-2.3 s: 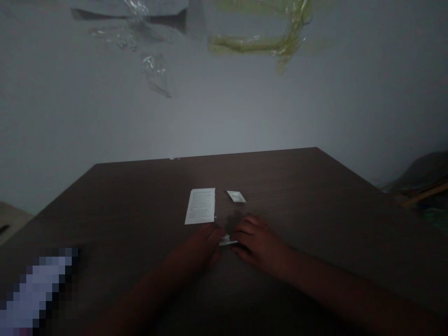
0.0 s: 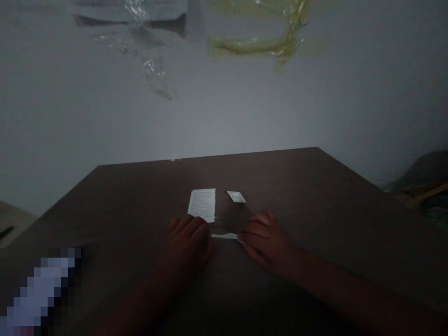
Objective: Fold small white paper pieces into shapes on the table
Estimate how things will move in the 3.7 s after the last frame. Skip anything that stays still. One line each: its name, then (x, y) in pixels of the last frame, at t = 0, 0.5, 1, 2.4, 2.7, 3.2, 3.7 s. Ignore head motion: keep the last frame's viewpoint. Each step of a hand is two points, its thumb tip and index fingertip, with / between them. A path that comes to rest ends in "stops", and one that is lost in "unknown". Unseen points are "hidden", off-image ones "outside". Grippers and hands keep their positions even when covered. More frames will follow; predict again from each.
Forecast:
folded white paper: (226, 236) (227, 235) (228, 234) (233, 247) (234, 248) (235, 246) (235, 244)
left hand: (203, 236)/(208, 240) (223, 248)/(228, 258) (216, 242)/(221, 250) (218, 246)/(228, 252) (221, 251)/(230, 258) (226, 255)/(234, 262) (219, 249)/(228, 256)
right hand: (240, 239)/(238, 243) (239, 244)/(232, 244) (252, 225)/(251, 228) (237, 242)/(236, 246) (241, 248)/(240, 252) (243, 250)/(244, 255) (240, 250)/(235, 241)

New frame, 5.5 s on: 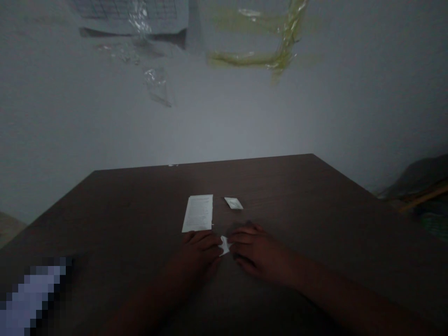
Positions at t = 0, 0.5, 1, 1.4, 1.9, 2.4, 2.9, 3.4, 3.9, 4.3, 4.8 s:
folded white paper: (224, 245) (225, 250) (227, 253) (225, 250) (224, 249) (226, 255) (227, 255) (228, 254) (229, 254) (227, 255) (227, 247)
left hand: (211, 259)/(224, 260) (209, 260)/(220, 259) (213, 260)/(226, 248) (213, 260)/(223, 248) (211, 259)/(221, 243) (213, 260)/(222, 259) (217, 261)/(221, 258) (210, 259)/(219, 258) (213, 258)/(219, 261) (212, 257)/(217, 258) (214, 253)/(219, 255)
right hand: (238, 263)/(231, 263) (237, 263)/(230, 264) (241, 255)/(234, 257) (237, 258)/(231, 251) (239, 255)/(231, 251) (234, 258)/(232, 258) (233, 257)/(233, 258) (231, 259)/(230, 256) (230, 260)/(227, 257) (229, 257)/(229, 257) (231, 250)/(230, 247)

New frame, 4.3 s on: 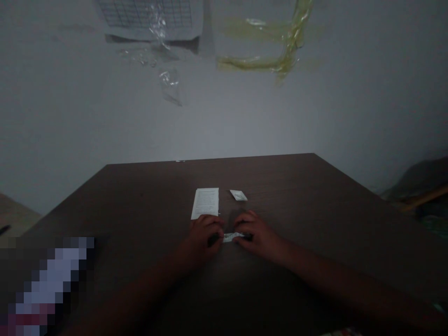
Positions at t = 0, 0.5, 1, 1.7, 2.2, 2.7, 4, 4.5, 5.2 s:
left hand: (217, 239)/(222, 239) (220, 236)/(224, 237) (217, 233)/(225, 233) (217, 233)/(224, 234) (216, 232)/(221, 235) (215, 232)/(221, 235) (219, 241)/(234, 237) stops
right hand: (233, 239)/(233, 238) (235, 233)/(234, 230) (239, 230)/(239, 228) (240, 231)/(240, 232) (238, 231)/(238, 233) (238, 230)/(238, 234) (241, 236)/(238, 238) (239, 237)/(238, 236) (245, 231)/(243, 233)

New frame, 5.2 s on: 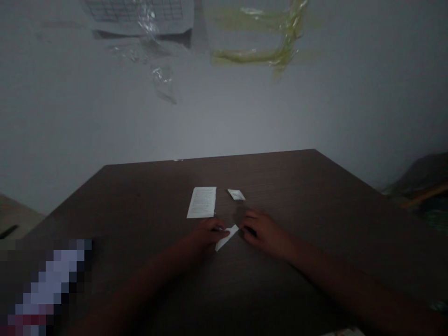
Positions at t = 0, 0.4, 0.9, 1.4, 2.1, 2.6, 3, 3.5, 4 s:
folded white paper: (226, 237) (226, 236) (227, 242) (227, 241) (227, 242) (228, 245) (231, 243) (235, 241) (235, 240)
left hand: (215, 241)/(232, 236) (215, 249)/(233, 237) (213, 254)/(232, 247) (215, 252)/(231, 234) (214, 254)/(232, 238) (215, 255)/(235, 241) (225, 256)/(234, 240) stops
right hand: (244, 231)/(242, 233) (246, 233)/(245, 234) (240, 239)/(234, 229) (240, 239)/(233, 229) (237, 236)/(234, 233) (238, 238)/(235, 237) (240, 244)/(242, 245) (242, 245)/(243, 246) (243, 244)/(248, 248)

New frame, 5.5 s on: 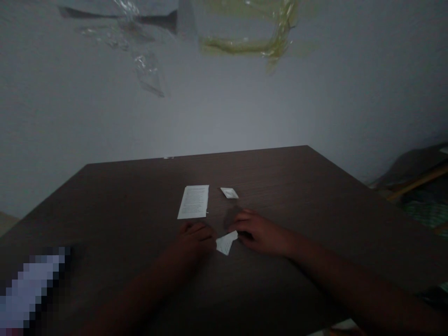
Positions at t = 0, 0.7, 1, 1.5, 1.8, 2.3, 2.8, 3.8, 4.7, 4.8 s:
folded white paper: (226, 243) (222, 246) (221, 246) (220, 247) (224, 244) (223, 244) (223, 245) (228, 253) (218, 236) (217, 233)
left hand: (206, 245)/(213, 254) (202, 239)/(212, 244) (202, 239)/(211, 245) (206, 251)/(212, 250) (216, 250)/(220, 249) (217, 246)/(221, 246) (217, 248)/(221, 250) (223, 254)/(222, 259) (217, 238)/(218, 233) (216, 237)/(216, 232)
right hand: (240, 236)/(227, 237) (241, 247)/(227, 247) (236, 248)/(227, 248) (233, 243)/(231, 246) (236, 240)/(235, 241) (230, 243)/(228, 240) (229, 242)/(233, 239) (228, 240)/(228, 242) (233, 222)/(239, 231) (229, 230)/(235, 239)

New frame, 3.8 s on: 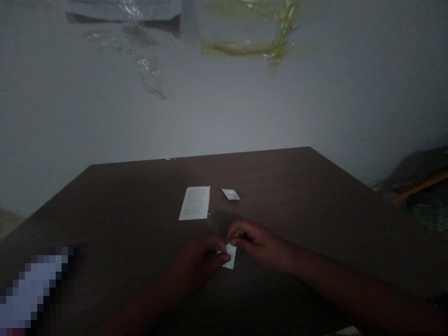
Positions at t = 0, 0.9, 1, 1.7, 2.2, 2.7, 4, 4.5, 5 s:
folded white paper: (229, 255) (219, 237) (218, 234) (227, 237) (226, 239) (225, 240) (228, 243) (224, 244) (223, 242)
left hand: (224, 255)/(223, 261) (219, 240)/(219, 234) (217, 238)/(217, 233) (224, 246)/(225, 237) (222, 246)/(223, 240) (222, 244)/(225, 233) (218, 247)/(225, 231) (215, 246)/(224, 237) (209, 250)/(227, 247)
right hand: (229, 242)/(230, 244) (234, 223)/(240, 233) (230, 232)/(236, 241) (226, 242)/(224, 234) (225, 245)/(223, 237) (226, 243)/(226, 236) (229, 238)/(225, 233) (231, 239)/(225, 240) (234, 242)/(226, 250)

